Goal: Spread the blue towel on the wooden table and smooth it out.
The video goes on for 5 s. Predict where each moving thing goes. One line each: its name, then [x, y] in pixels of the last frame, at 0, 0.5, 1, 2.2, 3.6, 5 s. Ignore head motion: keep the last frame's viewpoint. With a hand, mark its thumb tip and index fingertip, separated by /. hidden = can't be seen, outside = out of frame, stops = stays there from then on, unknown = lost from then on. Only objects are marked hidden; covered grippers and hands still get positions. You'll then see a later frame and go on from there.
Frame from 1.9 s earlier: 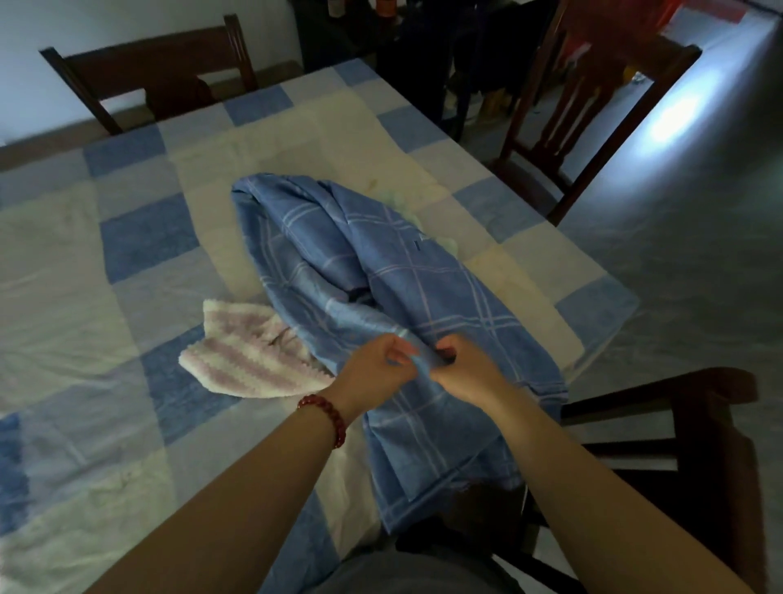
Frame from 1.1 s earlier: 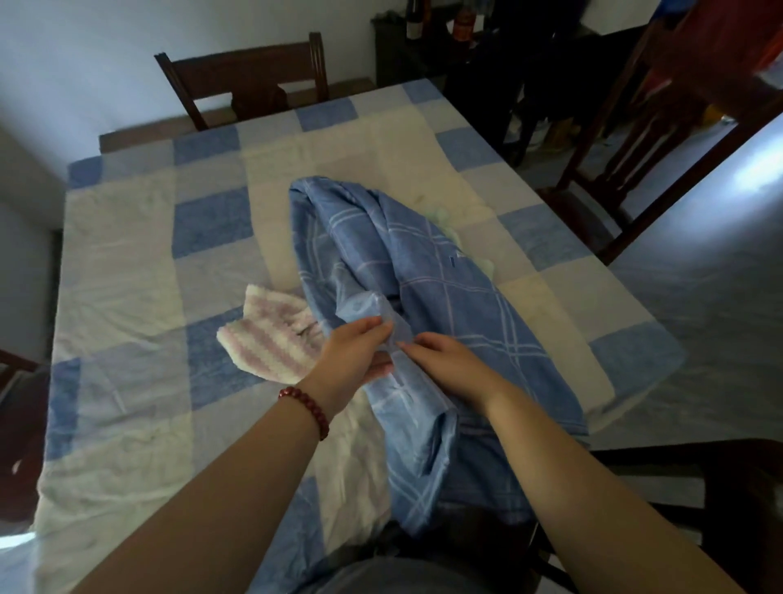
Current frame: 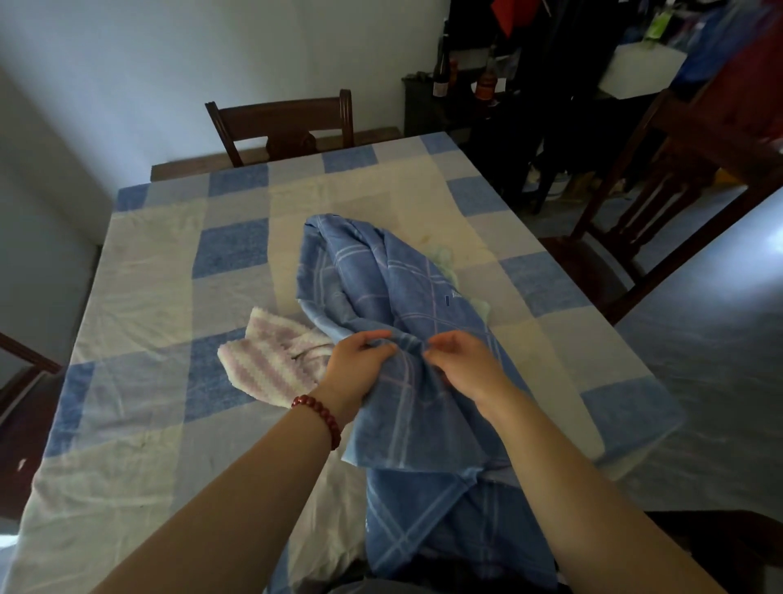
blue plaid towel: [416, 361] [422, 380] [410, 370] [404, 375] [331, 445] [402, 373]
left hand: [393, 343]/[396, 330] [413, 322]/[433, 320] [378, 340]/[382, 332] [325, 389]/[339, 376] [254, 542]/[275, 523] [347, 389]/[354, 376]
right hand: [424, 351]/[424, 345] [423, 347]/[422, 354] [404, 333]/[415, 327] [407, 405]/[393, 387] [266, 469]/[305, 447] [404, 396]/[430, 374]

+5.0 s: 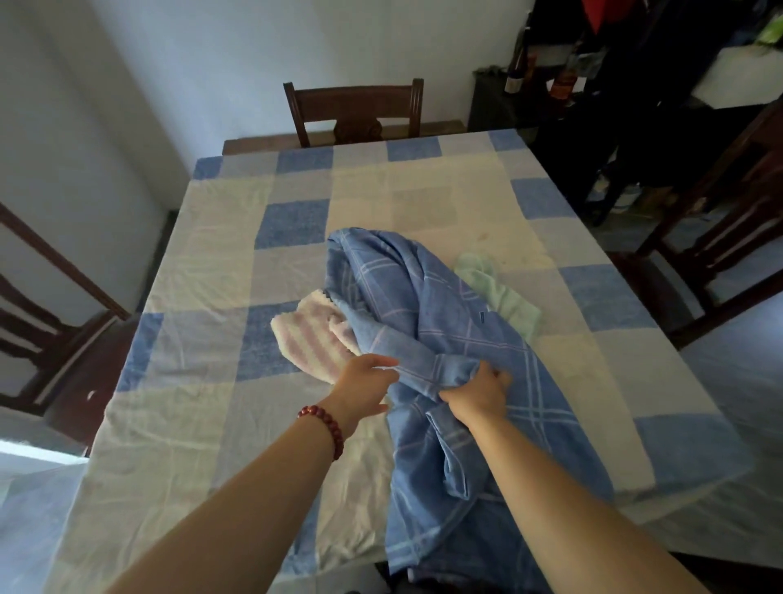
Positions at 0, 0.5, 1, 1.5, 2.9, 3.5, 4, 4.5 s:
blue plaid towel: [447, 367] [433, 372] [375, 419] [257, 583] outside hidden hidden hidden
left hand: [394, 374]/[401, 362] [361, 401]/[369, 389] [309, 424]/[326, 421] [237, 494]/[273, 489] outside unknown
right hand: [446, 390]/[475, 373] [450, 379]/[461, 379] [386, 404]/[412, 392] [298, 491]/[310, 493] unknown

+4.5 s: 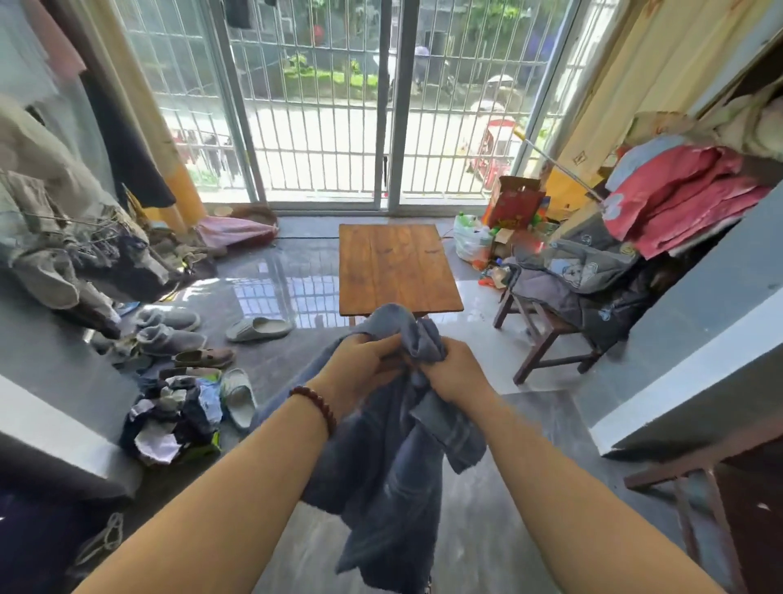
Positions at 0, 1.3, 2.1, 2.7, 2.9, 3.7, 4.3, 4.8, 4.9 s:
blue plaid towel: [385, 429] [412, 317] [385, 324] [399, 315] [408, 315] [428, 334] [452, 307] [438, 261] [428, 248]
left hand: [408, 339]/[413, 344] [373, 266]/[380, 254] [376, 278]/[378, 278] [392, 258]/[392, 262] [384, 262]/[388, 275] [430, 267]/[443, 261] [425, 309]/[431, 295] [410, 213]/[414, 209] [409, 198]/[412, 192]
right hand: [408, 353]/[415, 358] [434, 295]/[436, 277] [387, 267]/[393, 247] [419, 238]/[407, 231] [432, 241]/[419, 226] [431, 272]/[421, 258] [482, 226]/[475, 223] [445, 208]/[448, 208] [421, 204]/[424, 199]

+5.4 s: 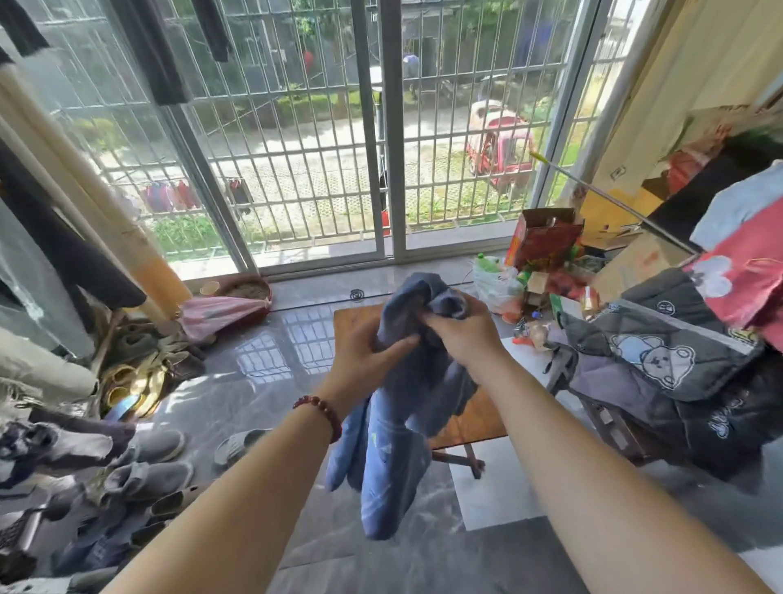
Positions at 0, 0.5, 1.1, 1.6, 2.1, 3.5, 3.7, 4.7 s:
blue plaid towel: [404, 392] [404, 284] [384, 272] [378, 266] [384, 279] [387, 290] [387, 281] [400, 204]
left hand: [419, 335]/[405, 335] [379, 253]/[380, 250] [383, 215]/[384, 212] [378, 242]/[368, 239] [371, 225]/[363, 230] [366, 272]/[367, 260] [343, 245]/[351, 246] [338, 190]/[344, 183]
right hand: [417, 307]/[429, 309] [418, 220]/[428, 232] [393, 233]/[396, 227] [402, 204]/[393, 204] [423, 242]/[421, 248] [435, 259]/[428, 258] [433, 249]/[431, 243] [444, 195]/[439, 190]

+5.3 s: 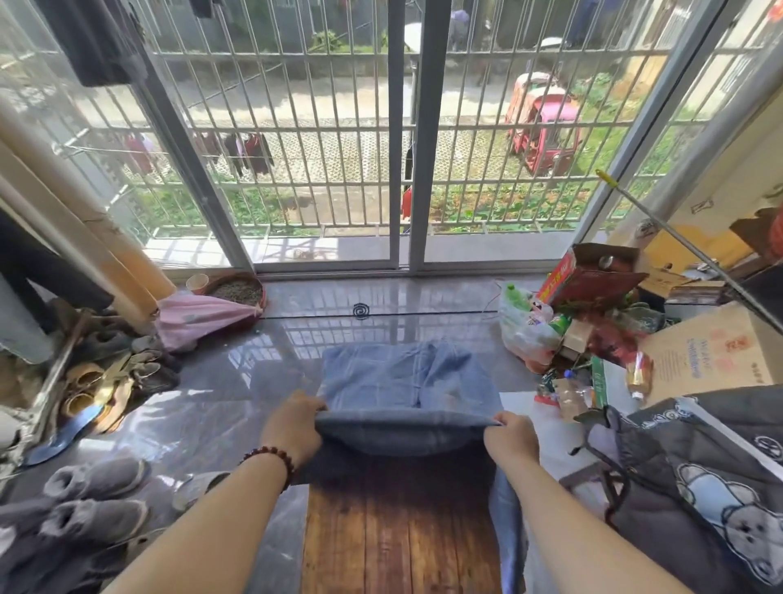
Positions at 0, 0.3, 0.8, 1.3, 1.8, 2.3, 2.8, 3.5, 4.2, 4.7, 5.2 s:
blue plaid towel: [410, 410] [413, 416] [425, 417] [418, 420] [370, 389] [368, 384] [365, 379] [361, 360] [393, 402] [421, 454] [445, 443]
left hand: [310, 425]/[328, 420] [318, 444]/[331, 440] [335, 438]/[349, 444] [316, 431]/[320, 432] [300, 346]/[305, 351] [328, 316]/[317, 325] [394, 328]/[402, 333] [376, 328]/[373, 325] [408, 354]/[414, 349] [444, 395]/[440, 393] [459, 379]/[465, 375]
right hand: [496, 434]/[484, 434] [498, 452]/[486, 446] [516, 443]/[500, 433] [464, 459]/[491, 435] [460, 405]/[450, 406] [478, 424]/[495, 412] [387, 376]/[413, 365] [424, 361]/[432, 363] [452, 427]/[448, 432] [455, 482]/[459, 501] [500, 518]/[486, 541]

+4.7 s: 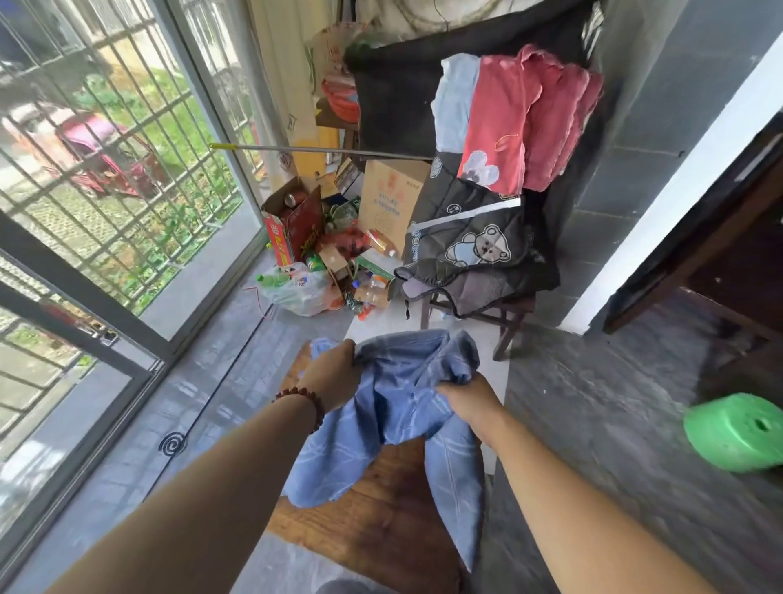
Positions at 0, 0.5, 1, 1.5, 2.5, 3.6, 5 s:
blue plaid towel: [394, 404] [391, 382] [359, 343] [354, 321] [376, 306] [357, 350] [366, 296]
left hand: [358, 358]/[352, 362] [349, 339]/[349, 332] [330, 289]/[340, 286] [329, 265]/[344, 262] [297, 241]/[320, 242] [283, 294]/[291, 301] [261, 254]/[287, 237]
right hand: [426, 383]/[437, 390] [456, 367]/[463, 388] [438, 362]/[439, 356] [422, 322]/[430, 318] [480, 368]/[480, 360] [426, 383]/[432, 385] [476, 316]/[487, 306]

